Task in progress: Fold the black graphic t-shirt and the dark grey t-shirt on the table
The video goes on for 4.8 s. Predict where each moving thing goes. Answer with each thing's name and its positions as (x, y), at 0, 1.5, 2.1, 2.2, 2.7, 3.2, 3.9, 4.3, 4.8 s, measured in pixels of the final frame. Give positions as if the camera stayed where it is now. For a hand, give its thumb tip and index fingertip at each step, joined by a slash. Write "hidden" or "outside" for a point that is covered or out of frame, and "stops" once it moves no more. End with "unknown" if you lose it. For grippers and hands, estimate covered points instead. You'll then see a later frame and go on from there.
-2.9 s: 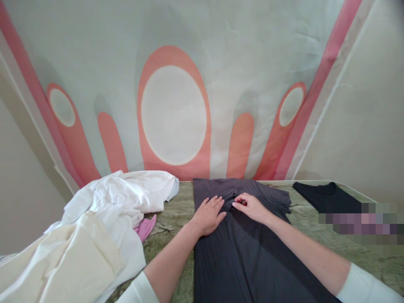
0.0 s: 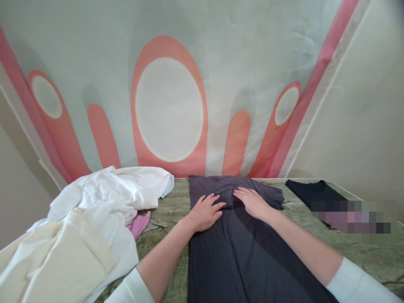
dark grey t-shirt: (241, 242) (241, 244) (239, 242) (239, 242) (239, 242) (238, 240) (245, 249) (248, 276) (264, 292)
right hand: (247, 203)/(231, 193) (228, 204)/(225, 198) (222, 195)/(224, 198) (226, 196)/(220, 197) (236, 193)/(226, 192) (216, 191)/(211, 187) (244, 200)/(243, 190) (282, 253)/(272, 227) (311, 275)/(295, 245)

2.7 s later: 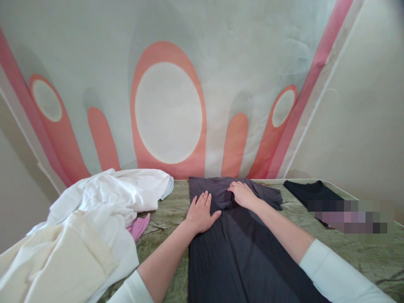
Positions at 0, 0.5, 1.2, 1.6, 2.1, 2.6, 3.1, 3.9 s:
dark grey t-shirt: (239, 242) (238, 241) (245, 250) (248, 276) (264, 292) (269, 289) (248, 282) (244, 242)
left hand: (220, 212)/(213, 195) (221, 214)/(223, 201) (222, 214)/(224, 201) (222, 210)/(224, 198) (239, 255)/(235, 229) outside/(248, 259) (303, 297)/(290, 256) outside
right hand: (235, 194)/(226, 193) (216, 192)/(211, 189) (243, 201)/(242, 191) (282, 253)/(271, 228) (310, 275)/(294, 245) (320, 266)/(304, 253) (287, 197)/(289, 193) (275, 188)/(276, 186)

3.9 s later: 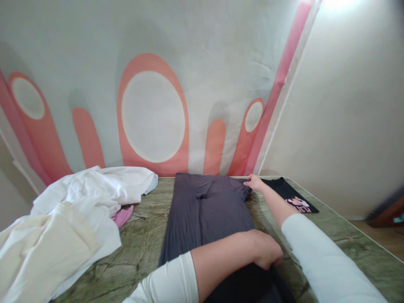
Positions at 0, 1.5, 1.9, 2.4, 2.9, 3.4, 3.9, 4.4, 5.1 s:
dark grey t-shirt: (215, 227) (198, 239) (203, 238) (208, 275) (203, 258) (203, 231) stops
left hand: (269, 269)/(276, 270) (223, 289)/(230, 278) (218, 278)/(228, 277) (210, 261)/(220, 260) (212, 240)/(212, 238) (201, 178)/(198, 180) (200, 179)/(199, 179) (200, 177)/(203, 176) (199, 179)/(197, 176)
right hand: (245, 184)/(246, 182) (231, 214)/(231, 215) outside (233, 256)/(229, 253) (217, 212)/(215, 212) (212, 205)/(213, 203) (212, 203)/(214, 204) (213, 203)/(215, 206) (208, 207)/(205, 208)

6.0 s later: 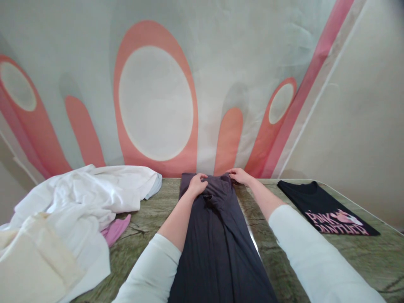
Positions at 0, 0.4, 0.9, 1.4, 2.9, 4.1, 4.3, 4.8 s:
dark grey t-shirt: (215, 241) (215, 239) (216, 239) (217, 240) (208, 282) (211, 281) (211, 280) (211, 276)
left hand: (206, 183)/(208, 178) (205, 182)/(206, 178) (204, 183)/(205, 180) (204, 183)/(205, 180) (215, 203)/(220, 200) (209, 207)/(215, 204) (209, 211)/(217, 207) (205, 197)/(208, 194)
right hand: (230, 176)/(226, 176) (232, 172)/(230, 173) (234, 175)/(231, 171) (228, 186)/(228, 178) (241, 297)/(233, 284) outside (240, 294)/(235, 294) (241, 286)/(237, 289)

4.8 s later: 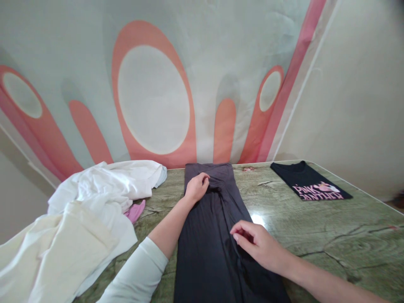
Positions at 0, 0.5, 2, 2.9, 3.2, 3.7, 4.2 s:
dark grey t-shirt: (215, 236) (216, 227) (216, 224) stops
left hand: (206, 181)/(209, 179) (205, 171)/(201, 173) (203, 170)/(201, 163) (203, 182)/(204, 180) (203, 182)/(204, 181) (204, 181)/(205, 180) (206, 176)/(207, 177)
right hand: (236, 236)/(234, 239) (220, 191)/(218, 188) (222, 191)/(215, 186) (209, 179)/(209, 179) (206, 184)/(209, 180) (212, 178)/(213, 179) (214, 176)/(216, 176)

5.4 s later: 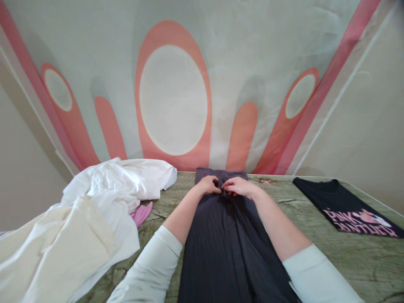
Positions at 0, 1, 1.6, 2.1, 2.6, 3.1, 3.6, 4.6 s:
dark grey t-shirt: (226, 240) (226, 237) (226, 241) (227, 242) (228, 237) (227, 229) (227, 232) (228, 236)
left hand: (219, 193)/(219, 184) (216, 180)/(215, 178) (213, 174)/(215, 172) (213, 176)/(215, 175) (220, 178)/(225, 178) (227, 181)/(223, 177) (229, 183)/(222, 175) (232, 185)/(232, 176)
right hand: (226, 191)/(222, 190) (230, 199)/(222, 192) (234, 198)/(226, 195) (231, 200)/(224, 196) (237, 186)/(232, 184) (239, 172)/(238, 171) (241, 175)/(238, 170) (251, 206)/(246, 195)

